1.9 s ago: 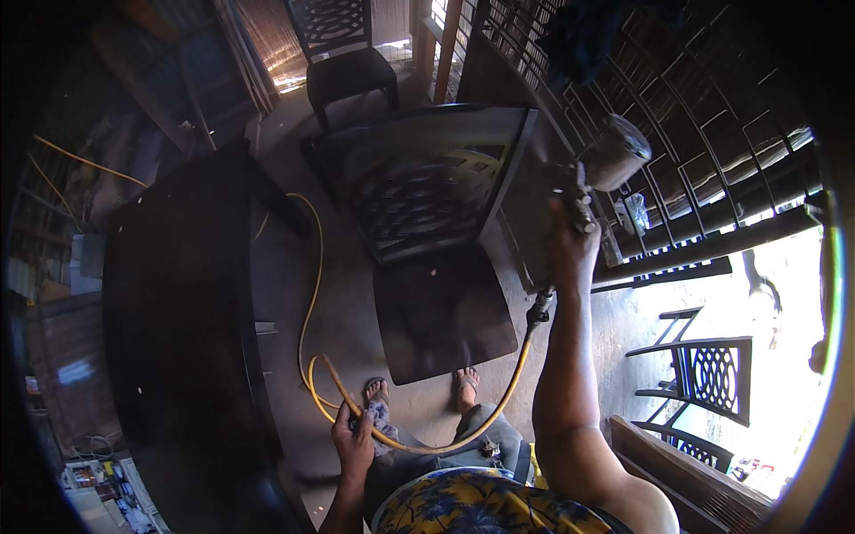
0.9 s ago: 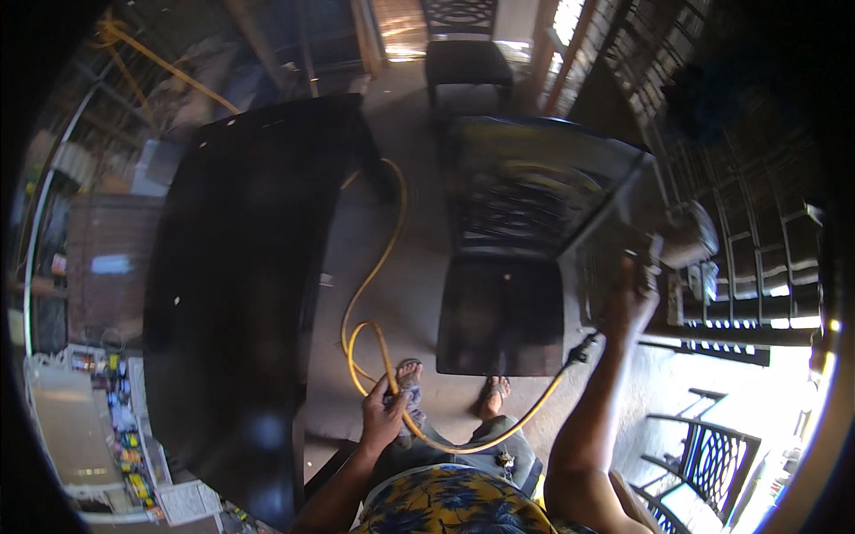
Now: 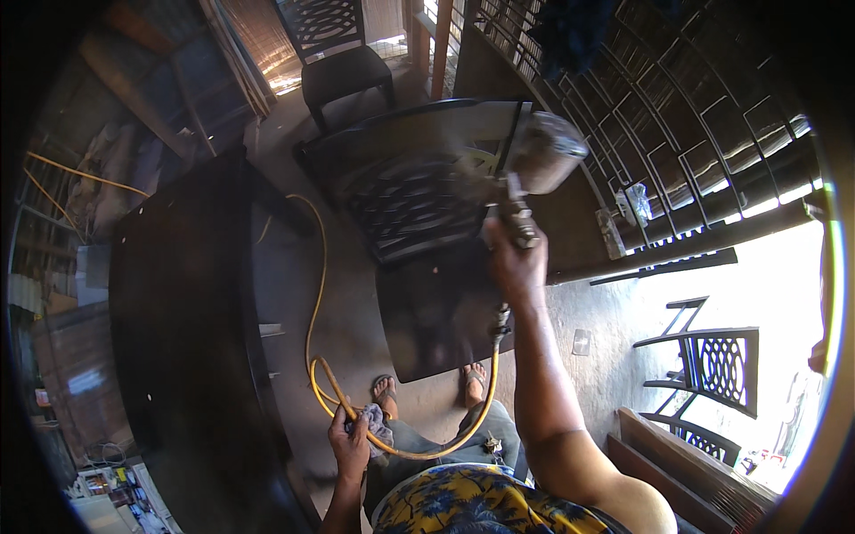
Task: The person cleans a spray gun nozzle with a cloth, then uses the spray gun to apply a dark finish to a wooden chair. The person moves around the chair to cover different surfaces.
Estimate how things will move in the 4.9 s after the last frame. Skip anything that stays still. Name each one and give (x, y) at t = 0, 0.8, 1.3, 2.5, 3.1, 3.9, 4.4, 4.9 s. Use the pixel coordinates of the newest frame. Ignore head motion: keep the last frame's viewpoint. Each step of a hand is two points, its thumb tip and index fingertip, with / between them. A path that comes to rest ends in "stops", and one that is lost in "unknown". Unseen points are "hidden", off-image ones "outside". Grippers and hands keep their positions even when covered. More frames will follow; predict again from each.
metal spray gun with paint cup: (521, 184) (558, 179) (514, 240) (553, 273) (602, 383) (570, 394) (603, 377) (590, 345)
yellow air hose: (371, 438) (382, 426) (399, 431) (430, 457) (440, 492) (420, 483) (478, 480) (491, 457)
crumpled grey-purple cloth: (377, 425) (388, 420) (403, 427) (437, 466) (436, 498) (422, 489) (481, 492) (490, 470)
left hand: (364, 415)/(352, 398) (375, 409)/(362, 392) (397, 415)/(382, 403) (430, 446)/(423, 447) (439, 477)/(436, 475) (422, 474)/(418, 473) (480, 472)/(477, 474) (490, 452)/(491, 456)
right hand: (486, 223)/(491, 224) (531, 210)/(536, 204) (498, 260)/(505, 256) (543, 303)/(548, 293) (589, 406)/(588, 405) (557, 415)/(555, 415) (597, 403)/(593, 399) (591, 373)/(589, 367)

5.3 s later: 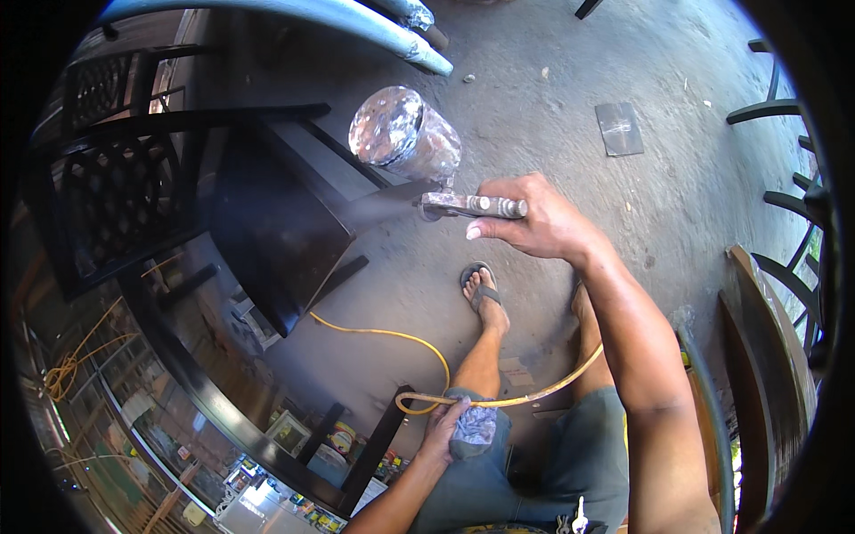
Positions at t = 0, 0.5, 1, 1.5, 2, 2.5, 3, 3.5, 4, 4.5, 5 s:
metal spray gun with paint cup: (438, 180) (453, 171) (455, 181) (457, 237) (461, 180) (371, 146) (299, 91) (329, 91) (408, 144) (476, 210) (376, 350)
yellow air hose: (468, 402) (484, 389) (478, 390) (466, 398) (475, 392) (471, 380) (448, 373) (452, 375) (484, 391) (408, 438) (397, 474)
crumpled grey-purple cloth: (474, 429) (492, 416) (484, 416) (473, 421) (482, 414) (482, 405) (462, 394) (466, 402) (495, 419) (416, 455) (403, 487)
left hand: (467, 400)/(468, 399) (477, 386)/(477, 387) (469, 386)/(468, 387) (459, 390)/(456, 391) (471, 388)/(470, 390) (464, 375)/(472, 378) (438, 371)/(455, 372) (441, 373)/(462, 376) (471, 388)/(493, 389) (401, 429)/(404, 427) (386, 467)/(386, 466)
right hand: (472, 235)/(480, 212) (474, 204)/(483, 191) (477, 219)/(490, 206) (481, 284)/(490, 259) (474, 217)/(489, 206) (408, 184)/(416, 165) (317, 127)/(333, 111) (341, 122)/(367, 107) (433, 178)/(445, 153) (471, 295)/(482, 269) (391, 391)/(399, 373)

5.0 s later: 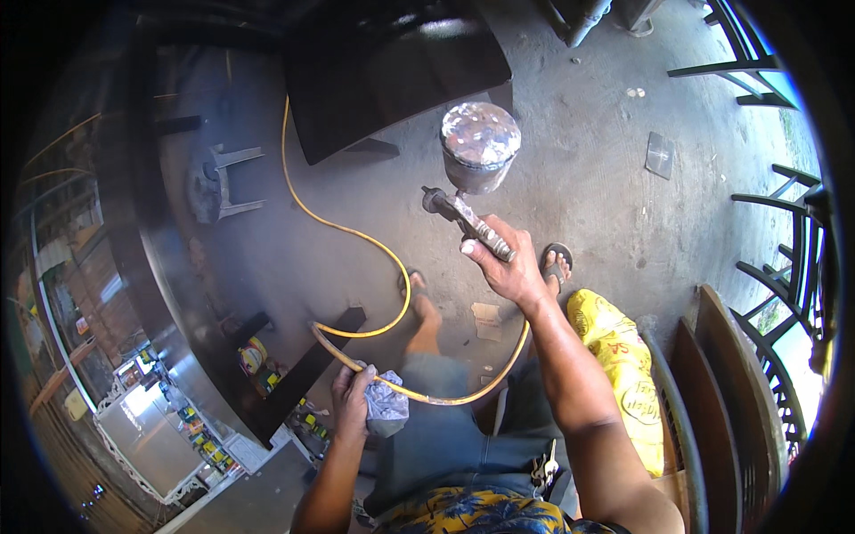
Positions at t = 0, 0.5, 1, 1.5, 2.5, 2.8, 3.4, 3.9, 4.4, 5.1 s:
metal spray gun with paint cup: (465, 194) (428, 172) (435, 169) (418, 209) (521, 188) (494, 186) (505, 185) hidden hidden hidden
yellow air hose: (382, 382) (397, 353) (389, 354) (368, 363) (354, 370) (358, 374) (361, 407) (346, 367) (150, 317) (94, 390)
crumpled grey-purple cloth: (386, 400) (405, 372) (397, 372) (377, 378) (361, 387) (365, 393) (352, 422) (327, 390) (167, 255) (111, 359)
left hand: (370, 368)/(369, 368) (392, 347)/(390, 349) (384, 349)/(382, 351) (361, 356)/(359, 356) (346, 364)/(344, 358) (352, 367)/(351, 364) (348, 397)/(342, 393) (317, 361)/(319, 338) (153, 212)/(166, 221) (76, 301)/(88, 268)
right hand: (461, 245)/(473, 230) (426, 206)/(441, 202) (430, 195)/(444, 193) (398, 243)/(412, 236) (489, 205)/(491, 217) (468, 216)/(474, 226) (466, 332)/(471, 277) unknown

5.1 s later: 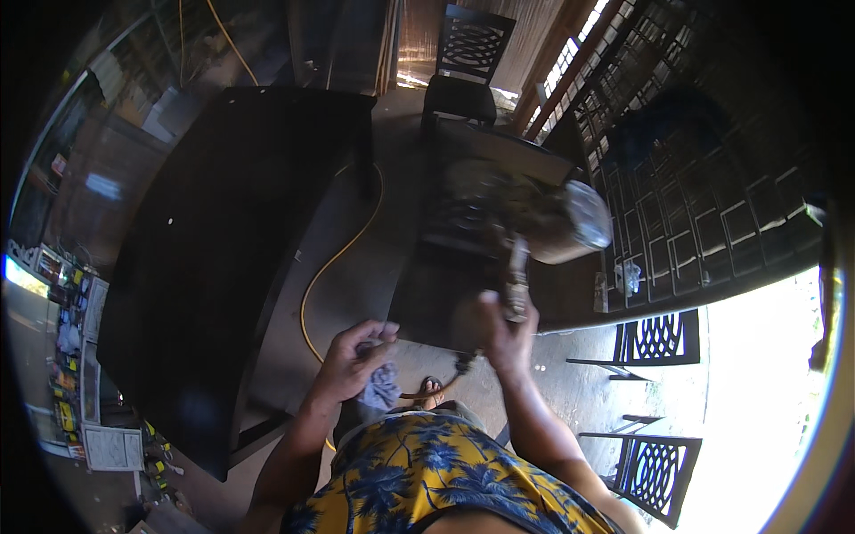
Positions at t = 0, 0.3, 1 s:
metal spray gun with paint cup: (528, 247) (357, 282) (267, 376)
yellow air hose: (407, 396) (323, 443) (313, 419)
crumpled grey-purple cloth: (379, 383) (357, 402) (290, 437)
left hand: (392, 347)/(389, 334) (400, 352)/(370, 315) (272, 398)/(265, 394)
right hand: (480, 297)/(490, 288) (357, 345)/(369, 282) (511, 196)/(486, 189)

